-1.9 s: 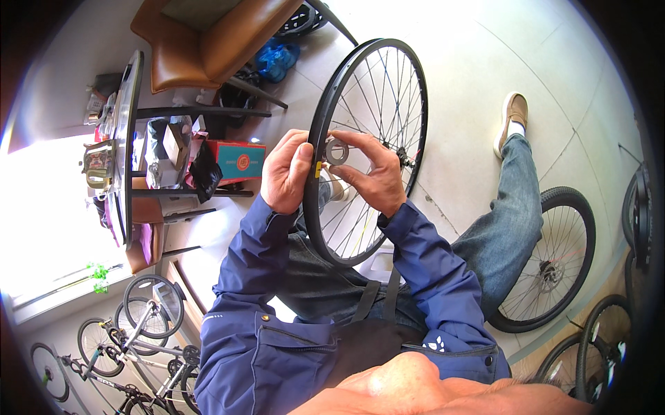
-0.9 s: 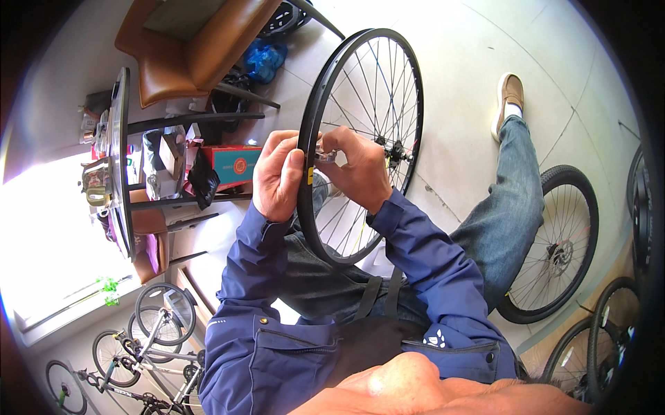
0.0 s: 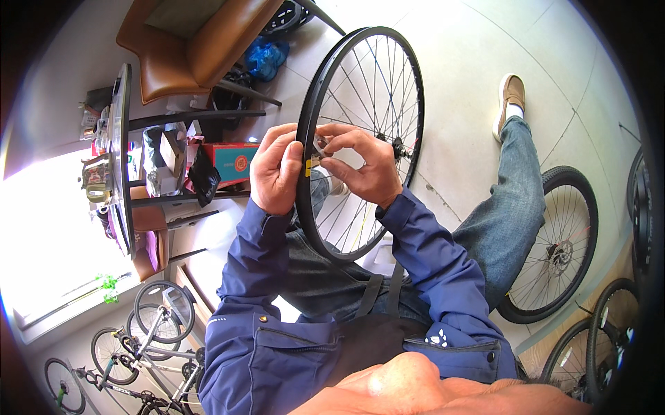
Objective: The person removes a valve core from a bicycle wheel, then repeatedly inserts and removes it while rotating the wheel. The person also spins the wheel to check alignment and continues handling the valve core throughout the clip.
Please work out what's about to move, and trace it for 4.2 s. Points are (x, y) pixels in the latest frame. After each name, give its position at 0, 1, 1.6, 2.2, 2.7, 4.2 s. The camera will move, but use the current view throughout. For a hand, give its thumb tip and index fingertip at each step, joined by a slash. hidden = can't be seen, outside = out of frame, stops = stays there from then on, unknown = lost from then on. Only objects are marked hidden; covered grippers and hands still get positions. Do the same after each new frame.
round silver spoke wrench: (320, 146) (326, 147) (334, 152) (327, 144) (327, 145) (335, 152)
right hand: (321, 165)/(329, 144) (328, 161)/(333, 135) (327, 159)/(335, 146) (327, 159)/(327, 139) (325, 163)/(325, 131) (319, 161)/(323, 136)

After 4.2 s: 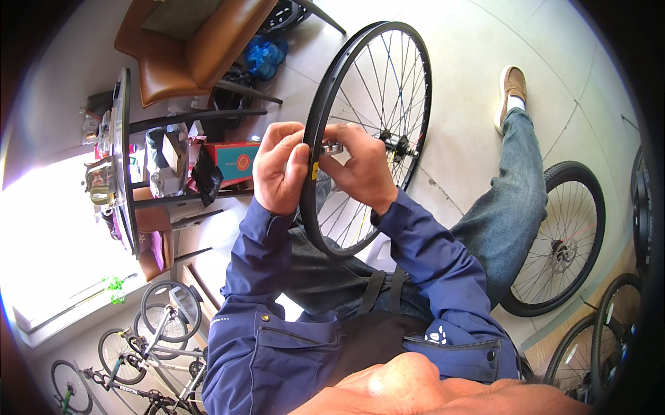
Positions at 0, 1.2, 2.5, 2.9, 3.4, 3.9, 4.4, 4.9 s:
black tireless spoked bicycle wheel: (372, 138) (370, 138) (374, 156) (377, 152) (376, 164) (369, 173) (366, 175) (371, 167)
round silver spoke wrench: (331, 148) (325, 141) (398, 139) (399, 137) (399, 132) (395, 141) (395, 144) (372, 207)
left hand: (304, 148)/(312, 131) (297, 142)/(308, 129) (371, 178)/(376, 160) (385, 177)/(389, 166) (371, 159)/(370, 161) (369, 165)/(376, 164) (363, 163)/(378, 155) (362, 150)/(368, 142)
right hand: (316, 157)/(319, 133) (320, 158)/(332, 136) (394, 155)/(396, 127) (397, 148)/(402, 121) (400, 143)/(404, 117) (391, 157)/(397, 121) (391, 163)/(394, 126) (355, 226)/(370, 190)

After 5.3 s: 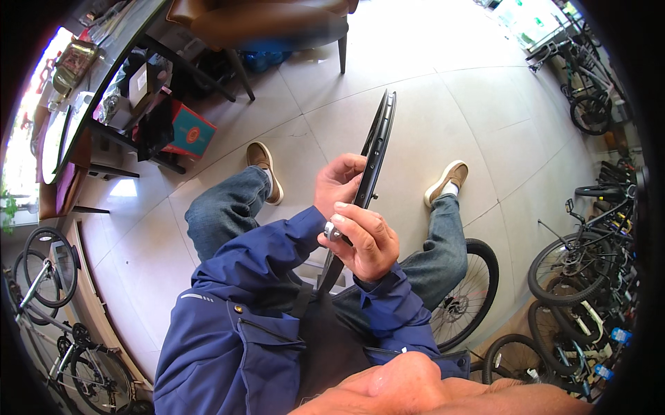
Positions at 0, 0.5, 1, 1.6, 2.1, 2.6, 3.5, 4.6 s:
round silver spoke wrench: (332, 230) (333, 232) (334, 230) (333, 230) (335, 230) (336, 229) (333, 230) (392, 194)
left hand: (368, 173)/(371, 163) (370, 173)/(375, 169) (372, 173)/(375, 167) (373, 174)/(377, 168) (376, 175)/(380, 170) (377, 174)/(382, 170) (375, 173)/(382, 164) (367, 157)/(369, 152)
right hand: (320, 234)/(338, 219) (320, 236)/(339, 219) (320, 235)/(338, 218) (321, 234)/(339, 218) (321, 233)/(339, 217) (321, 233)/(341, 217) (323, 235)/(338, 218) (395, 199)/(399, 178)

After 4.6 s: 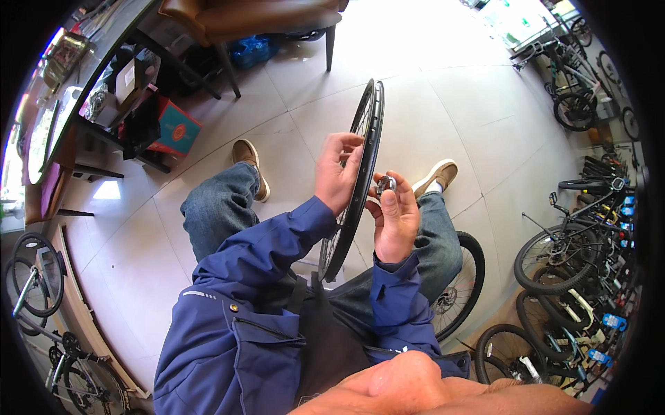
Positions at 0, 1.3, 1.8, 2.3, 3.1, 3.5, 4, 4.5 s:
round silver spoke wrench: (386, 187) (373, 194) (380, 188) (404, 181) (381, 192) (378, 203) (367, 213) (364, 217)
left hand: (359, 152)/(361, 147) (352, 151)/(352, 142) (352, 196)/(356, 185) (354, 185)/(354, 177) (361, 169)/(361, 165) (354, 155)/(356, 151) (357, 150)/(361, 143) (361, 154)/(363, 148)
right hand: (389, 192)/(392, 172) (374, 200)/(372, 182) (381, 195)/(380, 175) (407, 185)/(405, 169) (386, 194)/(380, 181) (374, 204)/(369, 189) (347, 222)/(351, 201) (343, 224)/(348, 206)

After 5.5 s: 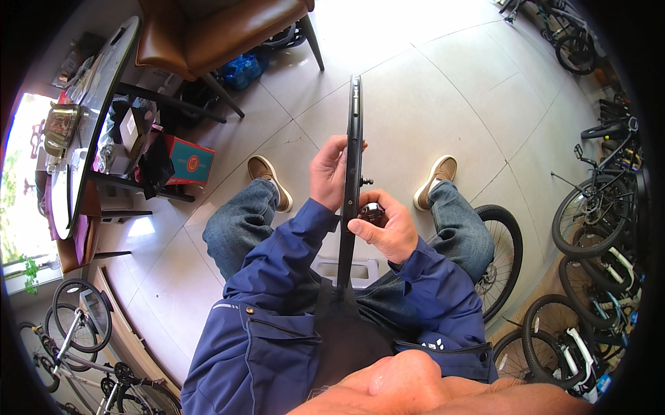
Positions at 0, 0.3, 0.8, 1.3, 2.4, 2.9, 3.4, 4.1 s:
black tireless spoked bicycle wheel: (352, 182) (356, 181) (357, 179) (355, 179) (358, 168) (351, 166) (355, 168) (349, 165)
round silver spoke wrench: (372, 214) (377, 211) (380, 207) (383, 207) (404, 159) (420, 162) (378, 202) (378, 213)
left hand: (353, 150)/(356, 142) (354, 174)/(355, 164) (358, 170)/(358, 165) (360, 170)/(358, 162) (360, 150)/(360, 141) (350, 139)/(352, 131) (356, 142)/(358, 135) (349, 154)/(350, 147)
right hand: (351, 224)/(356, 207) (356, 221)/(359, 203) (362, 217)/(364, 199) (364, 214)/(366, 195) (388, 151)/(380, 145) (406, 153)/(396, 150) (353, 210)/(362, 192) (356, 220)/(361, 206)

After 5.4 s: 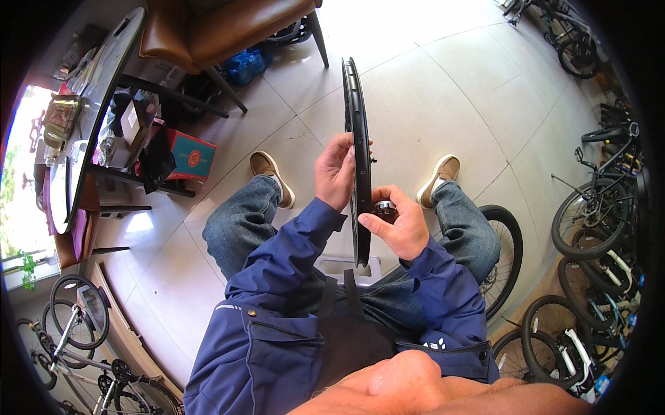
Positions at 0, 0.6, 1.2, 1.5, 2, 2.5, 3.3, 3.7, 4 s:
round silver spoke wrench: (386, 210) (387, 207) (387, 207) (388, 205) (393, 199) stops
left hand: (358, 148)/(358, 138) (357, 146)/(360, 139) (360, 145)/(362, 136) (359, 145)/(364, 136) (364, 168)/(363, 158) (364, 158)/(368, 154) (361, 154)/(364, 147) stops
right hand: (363, 217)/(368, 201) (363, 214)/(369, 197) (364, 214)/(370, 196) (364, 212)/(370, 195) (369, 204)/(373, 188) (371, 195)/(373, 181) stops

